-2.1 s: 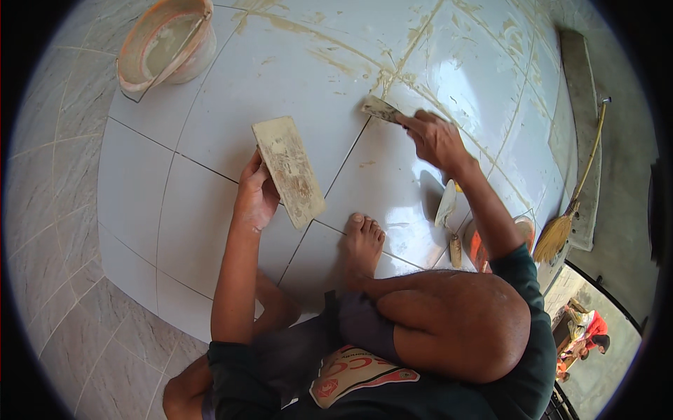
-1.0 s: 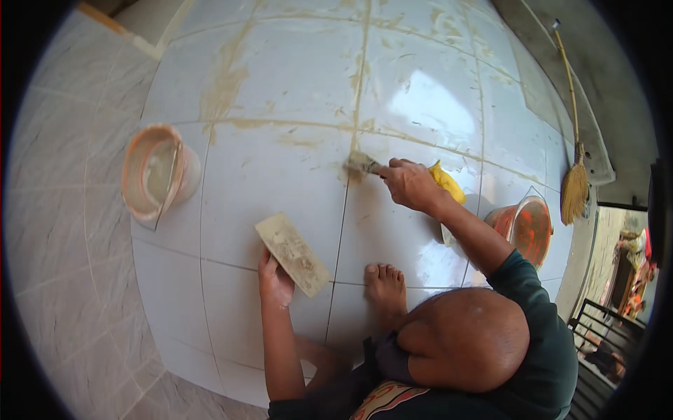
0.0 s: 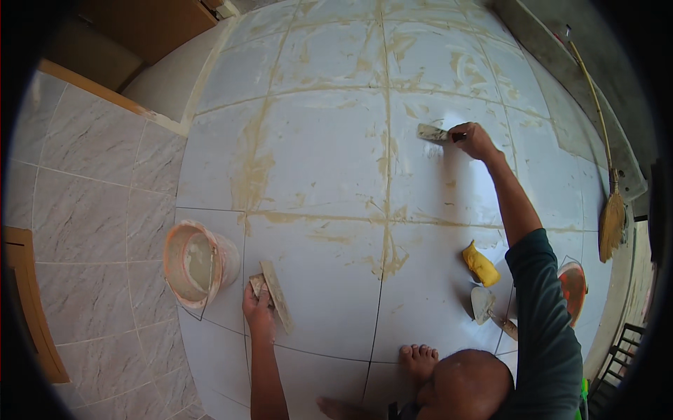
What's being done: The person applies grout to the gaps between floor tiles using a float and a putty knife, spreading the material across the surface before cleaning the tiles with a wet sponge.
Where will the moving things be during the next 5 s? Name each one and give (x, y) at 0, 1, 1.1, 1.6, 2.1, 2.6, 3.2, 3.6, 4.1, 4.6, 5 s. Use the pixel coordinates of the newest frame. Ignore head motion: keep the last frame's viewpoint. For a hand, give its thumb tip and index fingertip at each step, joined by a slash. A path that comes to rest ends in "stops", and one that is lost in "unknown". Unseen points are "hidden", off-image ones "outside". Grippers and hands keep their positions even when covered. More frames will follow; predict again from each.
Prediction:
rectangular grout float: (273, 295) (389, 186) (383, 213) (255, 103) (378, 22) (329, 3) outside outside outside outside outside
black-handled putty knife: (443, 135) (423, 125) (418, 121) (460, 84) (460, 56) (462, 42) (462, 33) (459, 33) (464, 32) (478, 38) (482, 28)
left hand: (263, 283)/(259, 273) (387, 188)/(373, 171) (382, 207)/(369, 190) (259, 90)/(248, 93) (378, 16)/(365, 14) outside outside outside outside outside outside
right hand: (456, 141)/(449, 138) (437, 135)/(433, 126) (432, 132)/(428, 123) (467, 93)/(469, 84) (466, 62)/(467, 54) (468, 49)/(468, 40) (468, 37)/(468, 31) (463, 35)/(464, 32) (471, 37)/(472, 30) (485, 45)/(485, 37) (490, 35)/(490, 29)

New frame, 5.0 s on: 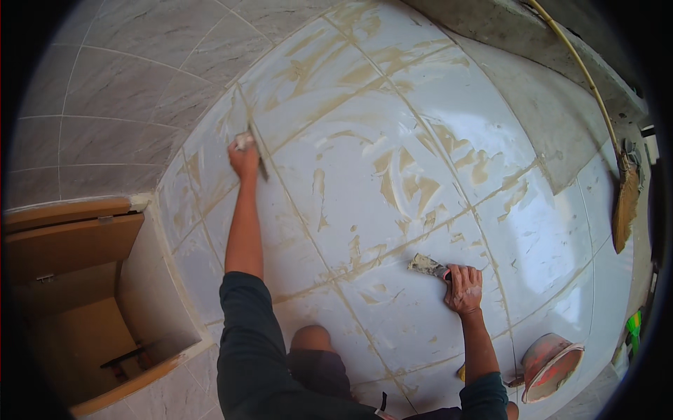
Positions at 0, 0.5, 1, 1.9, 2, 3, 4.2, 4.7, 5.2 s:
rectangular grout float: (254, 149) (350, 50) (459, 189) (430, 374) (426, 384) outside outside outside outside
black-handled putty knife: (436, 270) (444, 226) (464, 267) (466, 350) (464, 357) outside outside outside outside
left hand: (250, 137)/(236, 141) (356, 38)/(349, 36) (457, 191)/(458, 172) (428, 373)/(433, 364) (425, 383)/(430, 376) outside outside outside outside
right hand: (452, 282)/(450, 265) (457, 230)/(456, 216) (478, 277)/(478, 262) (468, 348)/(472, 342) (464, 352)/(467, 346) outside outside outside outside

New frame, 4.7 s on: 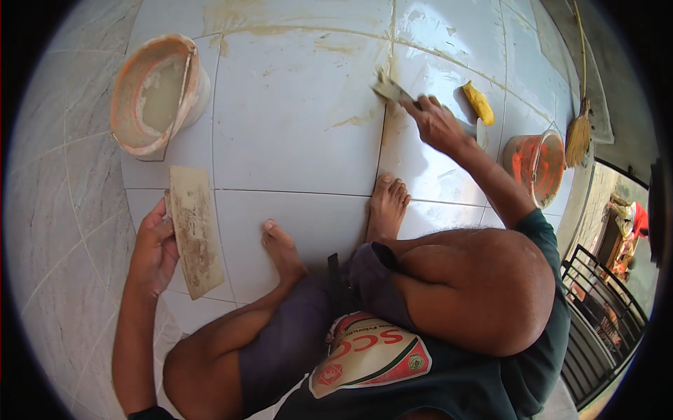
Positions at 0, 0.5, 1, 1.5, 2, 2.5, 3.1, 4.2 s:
rectangular grout float: (196, 231) (231, 205) (238, 185) (226, 201) (236, 170) (286, 166) (313, 155) (327, 169)
black-handled putty knife: (402, 98) (401, 126) (438, 106) (416, 179) (358, 132) (404, 158) (387, 149) (440, 98)
left hand: (178, 214)/(188, 191) (217, 192)/(233, 174) (217, 182)/(235, 159) (208, 192)/(227, 168) (223, 163)/(235, 142) (281, 152)/(289, 136) (310, 146)/(316, 129) (320, 155)/(322, 138)
right hand: (427, 122)/(408, 104) (428, 141)/(406, 123) (435, 141)/(425, 126) (435, 196)/(416, 176) (375, 162)/(361, 142) (421, 171)/(410, 155) (411, 169)/(395, 155) (448, 120)/(439, 107)

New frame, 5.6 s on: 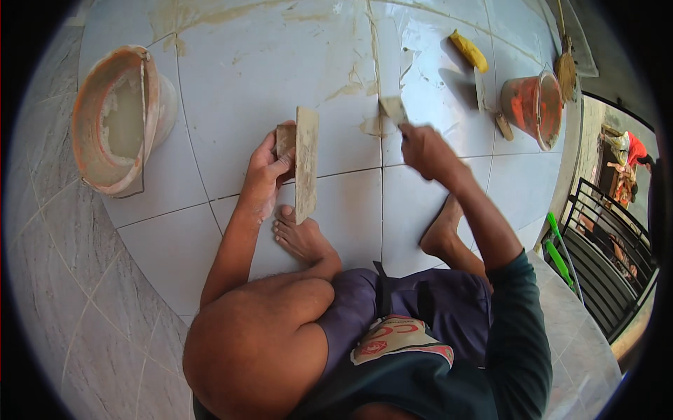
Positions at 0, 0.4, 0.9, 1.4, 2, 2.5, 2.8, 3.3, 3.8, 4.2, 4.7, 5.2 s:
rectangular grout float: (304, 163) (330, 157) (337, 153) (365, 241) (451, 374) (431, 332) (435, 294) (499, 207) (458, 98) (478, 93) (443, 238) (422, 271)
black-handled putty knife: (400, 119) (409, 144) (444, 116) (450, 77) (512, 182) (443, 247) (462, 211) (560, 199) (549, 142) (538, 119) (487, 157) (447, 270)
left hand: (295, 148)/(295, 125) (322, 143)/(321, 122) (332, 139)/(325, 119) (357, 244)/(333, 216) (453, 386)/(427, 379) (433, 335)/(414, 327) (437, 295)/(416, 285) (501, 202)/(493, 185) (459, 105)/(444, 83) (477, 102)/(477, 74) (444, 237)/(428, 224) (415, 278)/(406, 266)
right hand: (408, 137)/(403, 129) (439, 153)/(424, 145) (462, 123)/(443, 113) (470, 95)/(459, 87) (517, 184)/(509, 182) (459, 251)/(450, 246) (469, 226)/(463, 217) (564, 211)/(557, 192) (548, 156)/(543, 140) (540, 127)/(534, 111) (491, 169)/(483, 156) (463, 269)/(451, 269)

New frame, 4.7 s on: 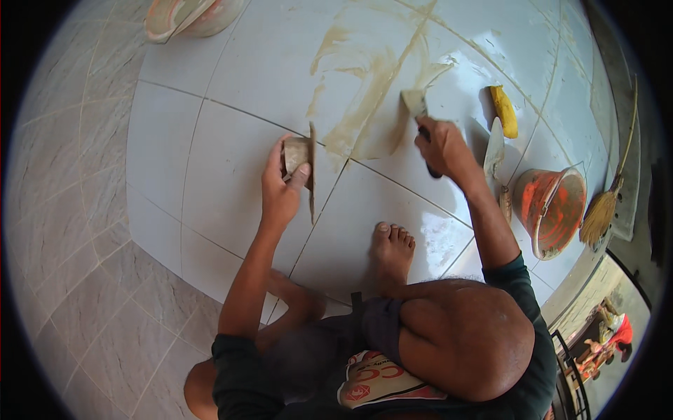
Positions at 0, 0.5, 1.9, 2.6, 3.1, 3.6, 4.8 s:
rectangular grout float: (308, 169) (278, 214) (465, 290) (446, 358) (264, 357) (210, 253) (201, 210)
black-handled putty knife: (422, 122) (292, 216) (608, 257) (596, 227) (604, 248) (311, 230) (210, 202)
left hand: (308, 166)/(299, 138) (264, 214)/(265, 193) (481, 290)/(469, 226) (458, 368)/(461, 290) (254, 363)/(250, 306) (197, 249)/(202, 226) (192, 206)/(203, 199)
right hand: (420, 138)/(418, 121) (313, 233)/(298, 220) (609, 267)/(612, 258) (598, 238)/(598, 233) (600, 271)/(605, 255) (338, 268)/(333, 238) (217, 219)/(210, 204)

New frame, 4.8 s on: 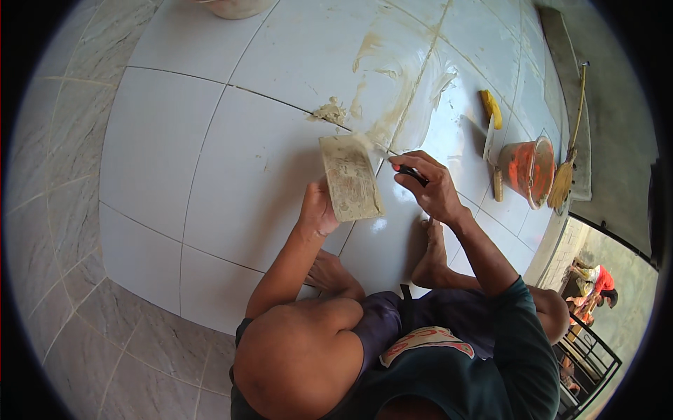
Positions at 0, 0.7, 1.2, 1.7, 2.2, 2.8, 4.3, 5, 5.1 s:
rectangular grout float: (350, 177) (334, 155) (335, 141) (325, 191) (285, 191) (266, 196) (209, 229) (200, 233) (202, 237)
black-handled putty knife: (391, 160) (409, 168) (399, 167) (380, 162) (383, 133) (360, 131) (366, 165) (265, 131) (266, 150)
left hand: (334, 175)/(352, 165) (313, 153)/(335, 137) (330, 148)/(320, 124) (314, 190)/(315, 168) (274, 193)/(272, 170) (254, 200)/(251, 178) (191, 245)/(194, 206) (181, 244)/(194, 214) (183, 247)/(195, 217)
right hand: (399, 180)/(393, 161) (423, 167)/(412, 170) (414, 178)/(409, 171) (388, 176)/(392, 168) (380, 165)/(386, 141) (340, 164)/(349, 144) (390, 186)/(372, 171) (274, 162)/(274, 150) (271, 181)/(271, 169)

